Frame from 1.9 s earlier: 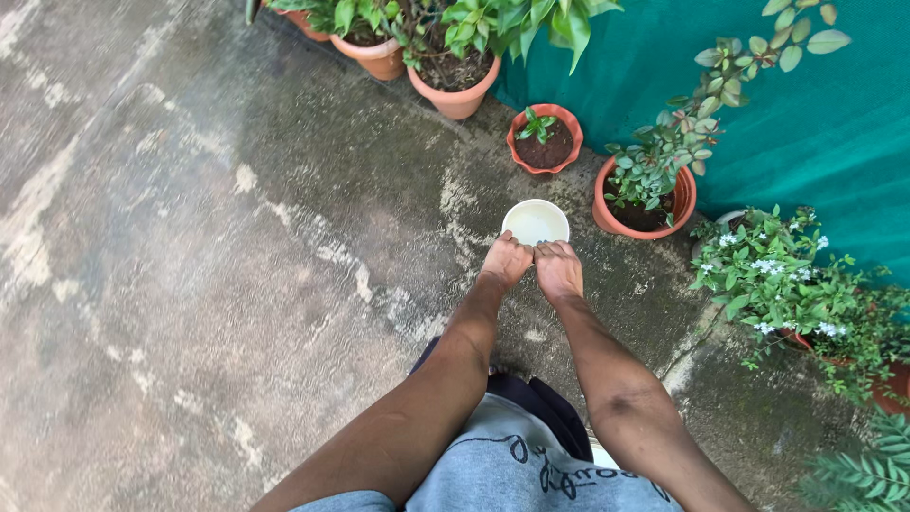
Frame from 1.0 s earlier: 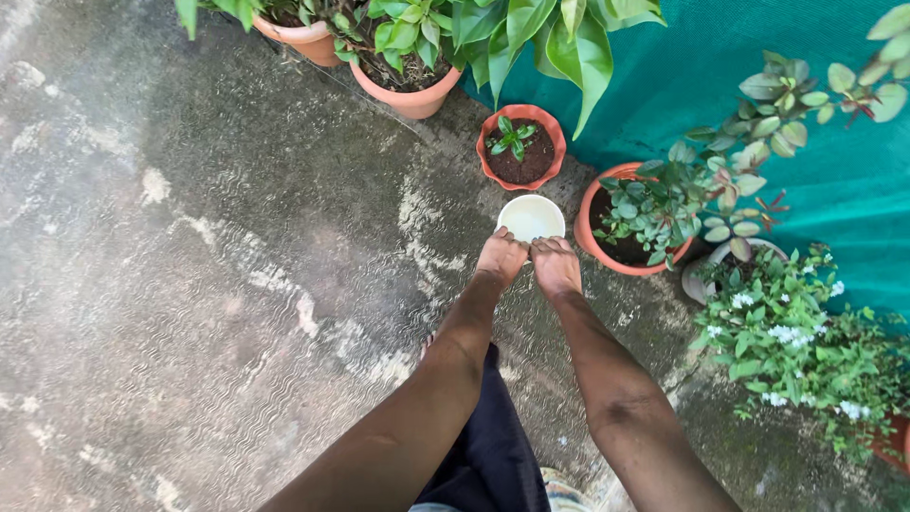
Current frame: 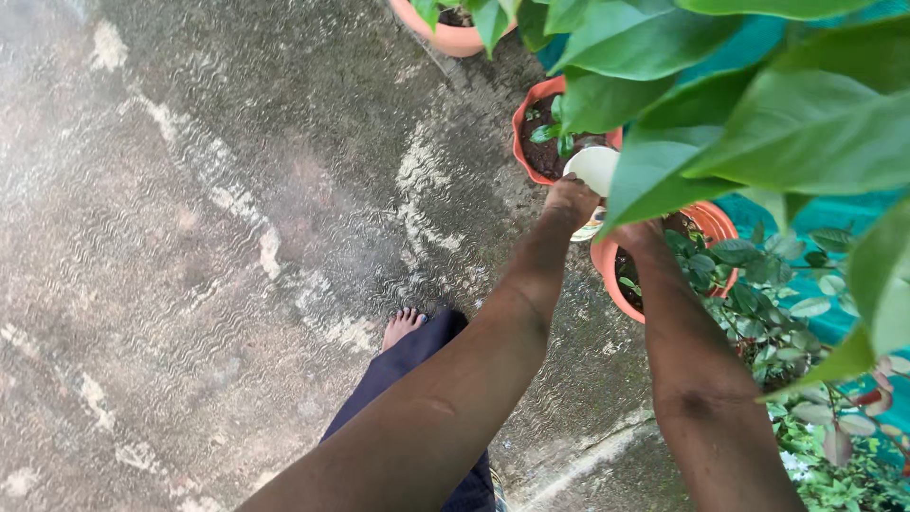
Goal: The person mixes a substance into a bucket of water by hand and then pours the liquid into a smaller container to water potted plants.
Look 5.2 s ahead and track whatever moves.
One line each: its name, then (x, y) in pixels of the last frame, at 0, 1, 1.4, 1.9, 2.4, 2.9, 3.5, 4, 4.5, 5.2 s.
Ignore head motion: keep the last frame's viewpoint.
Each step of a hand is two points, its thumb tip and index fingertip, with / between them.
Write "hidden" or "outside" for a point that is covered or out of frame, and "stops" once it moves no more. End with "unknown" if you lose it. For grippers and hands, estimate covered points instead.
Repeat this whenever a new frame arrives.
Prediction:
small white plastic container: (593, 182) (600, 188) (633, 185) (560, 255) (444, 299) (309, 243) (349, 190) (431, 109) outside outside
left hand: (588, 203)/(587, 204) (616, 203)/(616, 201) (608, 215)/(609, 215) (534, 320)/(528, 294) (426, 330)/(427, 332) (309, 276)/(313, 282) (343, 229)/(345, 235) (414, 163)/(416, 168) (433, 18)/(438, 25) outside
right hand: (611, 213)/(607, 200) (625, 206)/(627, 191) (632, 233)/(632, 228) (566, 312)/(562, 305) (446, 391)/(440, 375) (300, 326)/(298, 315) (334, 263)/(331, 253) (430, 166)/(426, 156) (458, 7)/(470, 20) outside

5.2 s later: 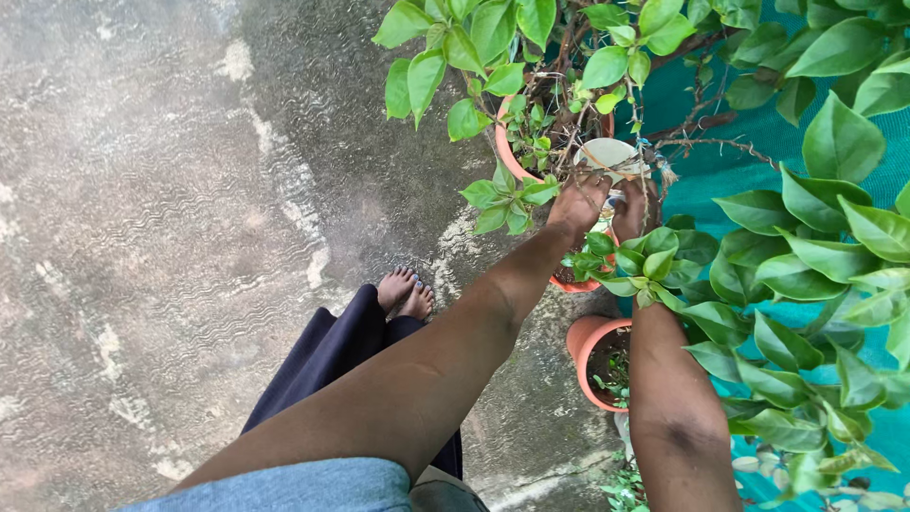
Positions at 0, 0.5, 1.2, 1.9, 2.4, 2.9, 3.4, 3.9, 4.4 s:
small white plastic container: (609, 165) (617, 154) (626, 151) (628, 154) (624, 149) (613, 198) (520, 278) (468, 345) (455, 445)
left hand: (589, 206)/(604, 181) (623, 186)/(629, 164) (634, 182)/(631, 158) (620, 180)/(620, 161) (617, 178)/(622, 157) (589, 243)/(607, 214) (491, 301)/(491, 300) (432, 361)/(433, 358) (416, 447)/(420, 445)
right hand: (622, 202)/(621, 183) (639, 176)/(642, 155) (641, 177)/(651, 159) (638, 172)/(637, 160) (630, 179)/(639, 158) (586, 228)/(602, 217) (511, 309)/(511, 309) (450, 375)/(447, 370) (428, 468)/(427, 463)

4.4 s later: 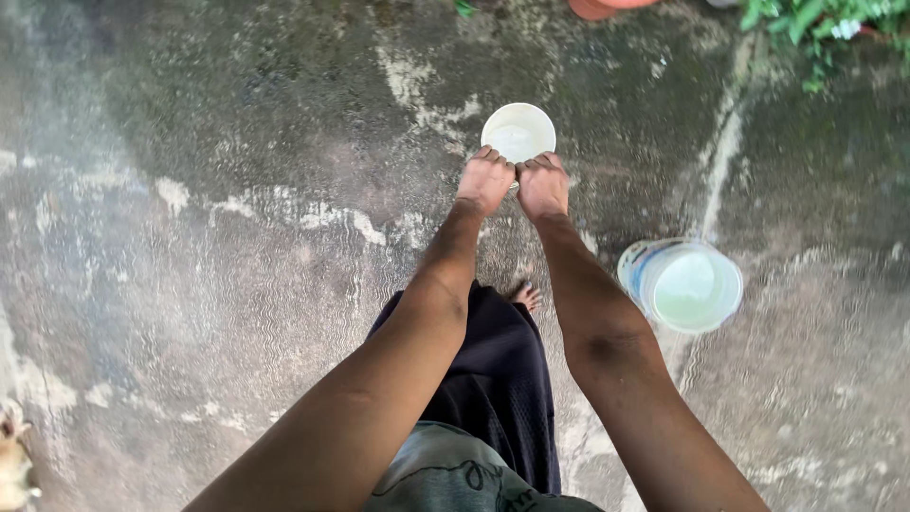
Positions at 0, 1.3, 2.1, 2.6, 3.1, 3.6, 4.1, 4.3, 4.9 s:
small white plastic container: (518, 137) (761, 327) (881, 360) outside outside outside outside outside outside
left hand: (497, 180)/(500, 176) (718, 330)/(711, 331) (832, 365)/(820, 365) outside/(908, 408) outside outside outside outside outside
right hand: (524, 178)/(519, 177) (758, 358)/(752, 355) (878, 394)/(871, 393) outside outside outside outside outside outside

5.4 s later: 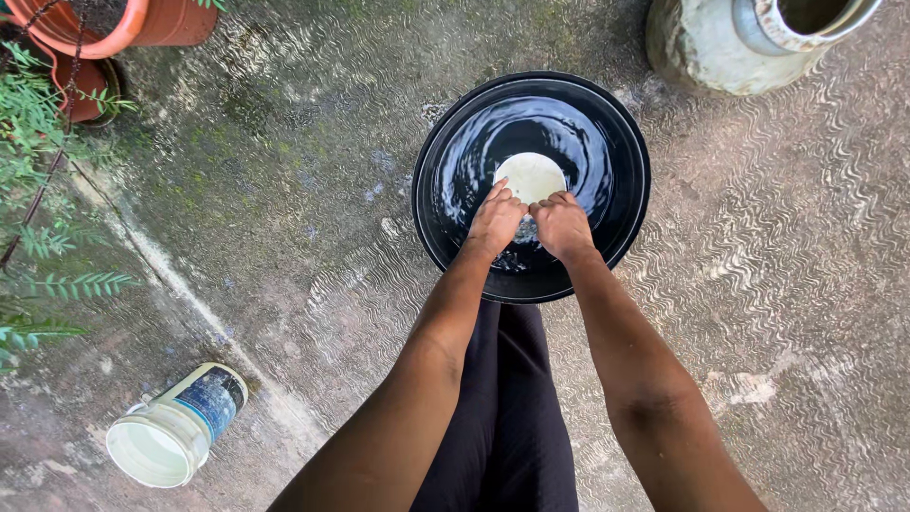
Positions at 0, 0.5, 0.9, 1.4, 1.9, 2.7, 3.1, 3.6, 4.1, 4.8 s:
small white plastic container: (529, 182) (533, 173) (526, 186) (523, 208) (537, 227) (454, 290) (295, 380) (172, 509) outside outside
left hand: (518, 211)/(522, 215) (516, 204)/(518, 204) (513, 220)/(514, 222) (515, 256)/(513, 261) (530, 270)/(530, 273) (477, 340)/(480, 339) (351, 409)/(361, 407) outside/(251, 509) outside (87, 500)/(101, 490)
right hand: (541, 222)/(537, 217) (543, 216)/(541, 214) (531, 217)/(537, 221) (533, 255)/(535, 254) (565, 289)/(567, 288) (489, 356)/(494, 347) (312, 446)/(318, 436) outside outside outside

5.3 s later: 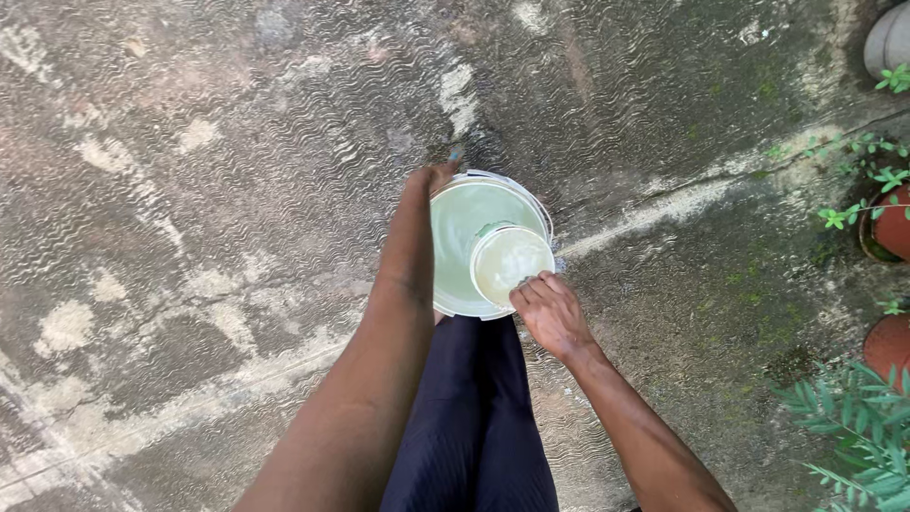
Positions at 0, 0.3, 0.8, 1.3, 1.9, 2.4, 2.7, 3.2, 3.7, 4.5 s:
small white plastic container: (512, 265) (513, 264) (527, 370) (510, 433) hidden hidden hidden hidden hidden hidden
white bucket with blue label and wire handle: (476, 239) (474, 242) (477, 241) (438, 257) (253, 202) outside outside outside outside outside
left hand: (460, 166)/(452, 179) (456, 158)/(446, 163) (492, 279)/(472, 274) (455, 281)/(439, 286) (236, 188)/(252, 210) outside outside outside outside unknown
right hand: (526, 300)/(518, 293) (526, 300)/(518, 293) (541, 435)/(531, 420) outside/(510, 490) outside unknown

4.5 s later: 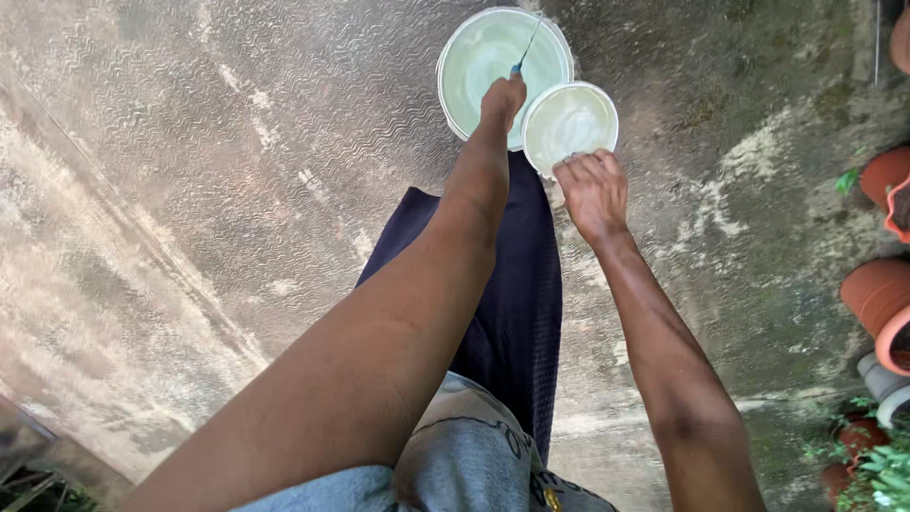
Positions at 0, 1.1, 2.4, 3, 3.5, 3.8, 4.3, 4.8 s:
small white plastic container: (570, 129) outside outside outside outside outside outside outside
white bucket with blue label and wire handle: (505, 77) outside outside stops
left hand: (517, 66)/(509, 85) outside outside outside outside outside outside outside
right hand: (565, 177)/(558, 170) outside outside outside outside outside outside outside

